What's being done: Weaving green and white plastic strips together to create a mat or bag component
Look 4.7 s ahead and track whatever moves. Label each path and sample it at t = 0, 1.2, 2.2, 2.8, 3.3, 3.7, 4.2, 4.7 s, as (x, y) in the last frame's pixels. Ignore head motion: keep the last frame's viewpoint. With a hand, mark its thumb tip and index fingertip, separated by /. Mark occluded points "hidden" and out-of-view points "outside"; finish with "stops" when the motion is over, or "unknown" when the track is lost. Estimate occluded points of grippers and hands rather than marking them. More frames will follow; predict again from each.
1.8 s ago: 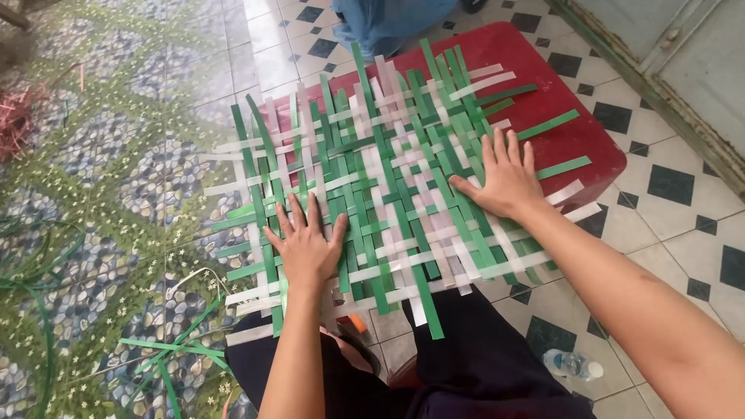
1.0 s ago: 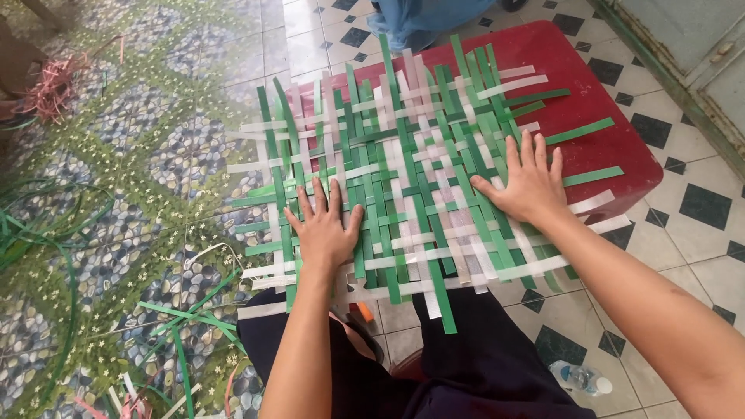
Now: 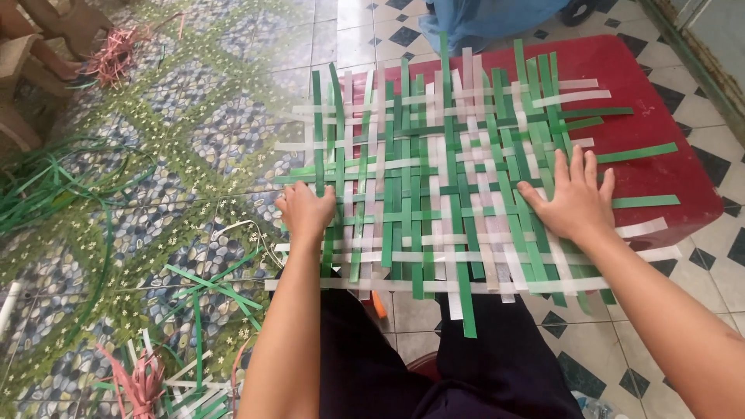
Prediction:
green and white woven mat: (452, 184) (467, 180) (472, 165) (472, 169) (475, 169) (481, 169) stops
left hand: (328, 186)/(307, 192) (273, 211)/(270, 212) (380, 289)/(376, 253) (383, 270)/(365, 245) (388, 271)/(364, 243) (391, 271)/(378, 242) (398, 270)/(383, 232) (407, 269)/(397, 230)
right hand: (520, 181)/(561, 149) (530, 181)/(573, 149) (509, 248)/(522, 214) (517, 271)/(519, 227) (532, 271)/(519, 224) (544, 271)/(526, 232) (547, 261)/(530, 229) (538, 255)/(528, 229)

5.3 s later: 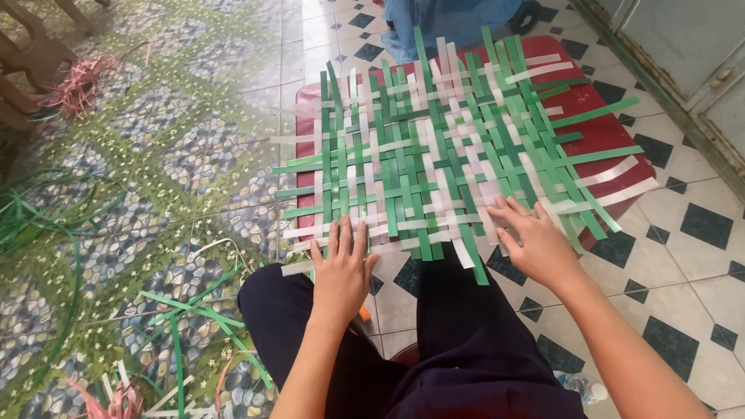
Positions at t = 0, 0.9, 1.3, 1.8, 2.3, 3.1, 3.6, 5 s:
left hand: (378, 254)/(364, 224) (402, 246)/(399, 227) (401, 256)/(402, 223) (373, 258)/(398, 226) (520, 231)/(524, 217) (535, 253)/(540, 236) (531, 254)/(534, 243) (536, 247)/(524, 227)
right hand: (500, 233)/(487, 212) (534, 248)/(531, 225) (494, 265)/(515, 221) (579, 236)/(590, 202) (563, 256)/(558, 247) (591, 256)/(572, 235) (599, 231)/(582, 251) (594, 232)/(572, 232)

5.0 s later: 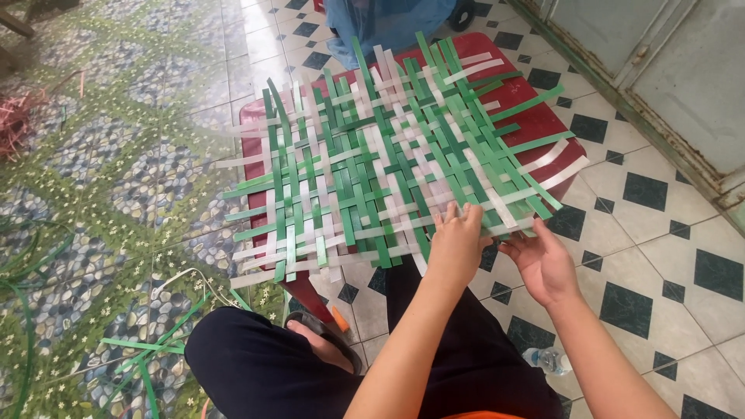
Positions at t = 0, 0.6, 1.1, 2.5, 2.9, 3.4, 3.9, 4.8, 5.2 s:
left hand: (490, 238)/(476, 221) (496, 238)/(478, 221) (493, 236)/(474, 221) (357, 274)/(366, 236) (357, 254)/(363, 239) (354, 266)/(363, 239) (356, 259)/(361, 241) (346, 264)/(362, 237) (346, 268)/(359, 241)
right hand: (537, 218)/(519, 220) (539, 223)/(542, 215) (546, 217)/(536, 203) (516, 209)/(519, 197) (515, 208)/(519, 202) (513, 208)/(518, 197) (517, 205)/(523, 202) (516, 198)/(522, 201) (514, 203)/(510, 201)

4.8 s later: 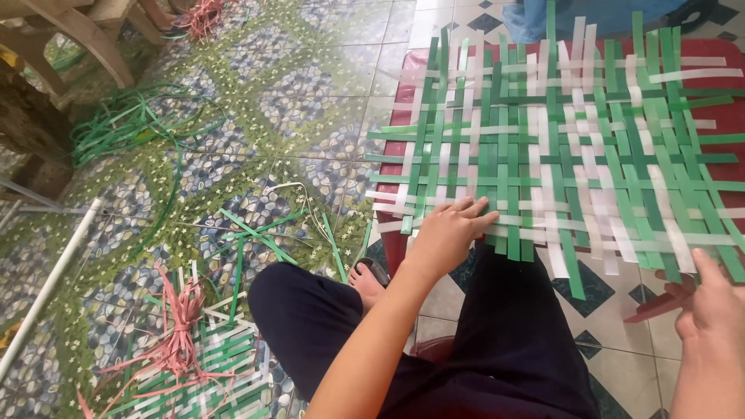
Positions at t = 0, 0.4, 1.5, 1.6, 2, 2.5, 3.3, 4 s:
right hand: (697, 249)/(700, 255) (684, 254)/(678, 250) (694, 260)/(684, 249) (690, 258)/(679, 257) (689, 272)/(682, 257) (688, 266)/(677, 259) (685, 267)/(672, 262) (687, 267)/(677, 257)

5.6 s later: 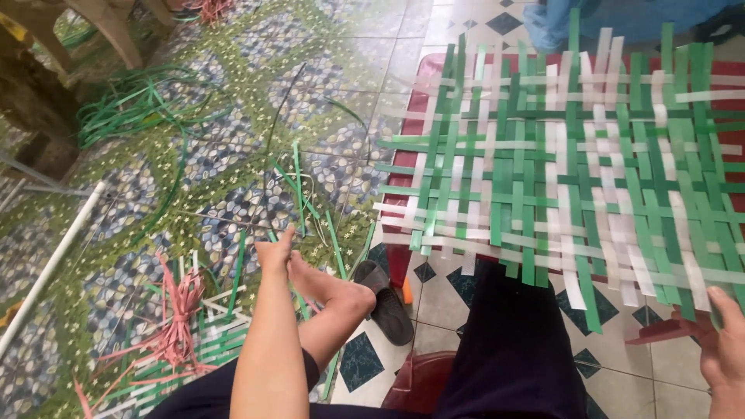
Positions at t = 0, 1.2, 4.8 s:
long dark green plastic strip: (268, 157) (598, 162) (500, 342)
left hand: (293, 226)/(253, 246) (560, 247)/(579, 232) unknown
right hand: (711, 288)/(697, 290) outside (486, 342)/(512, 367)

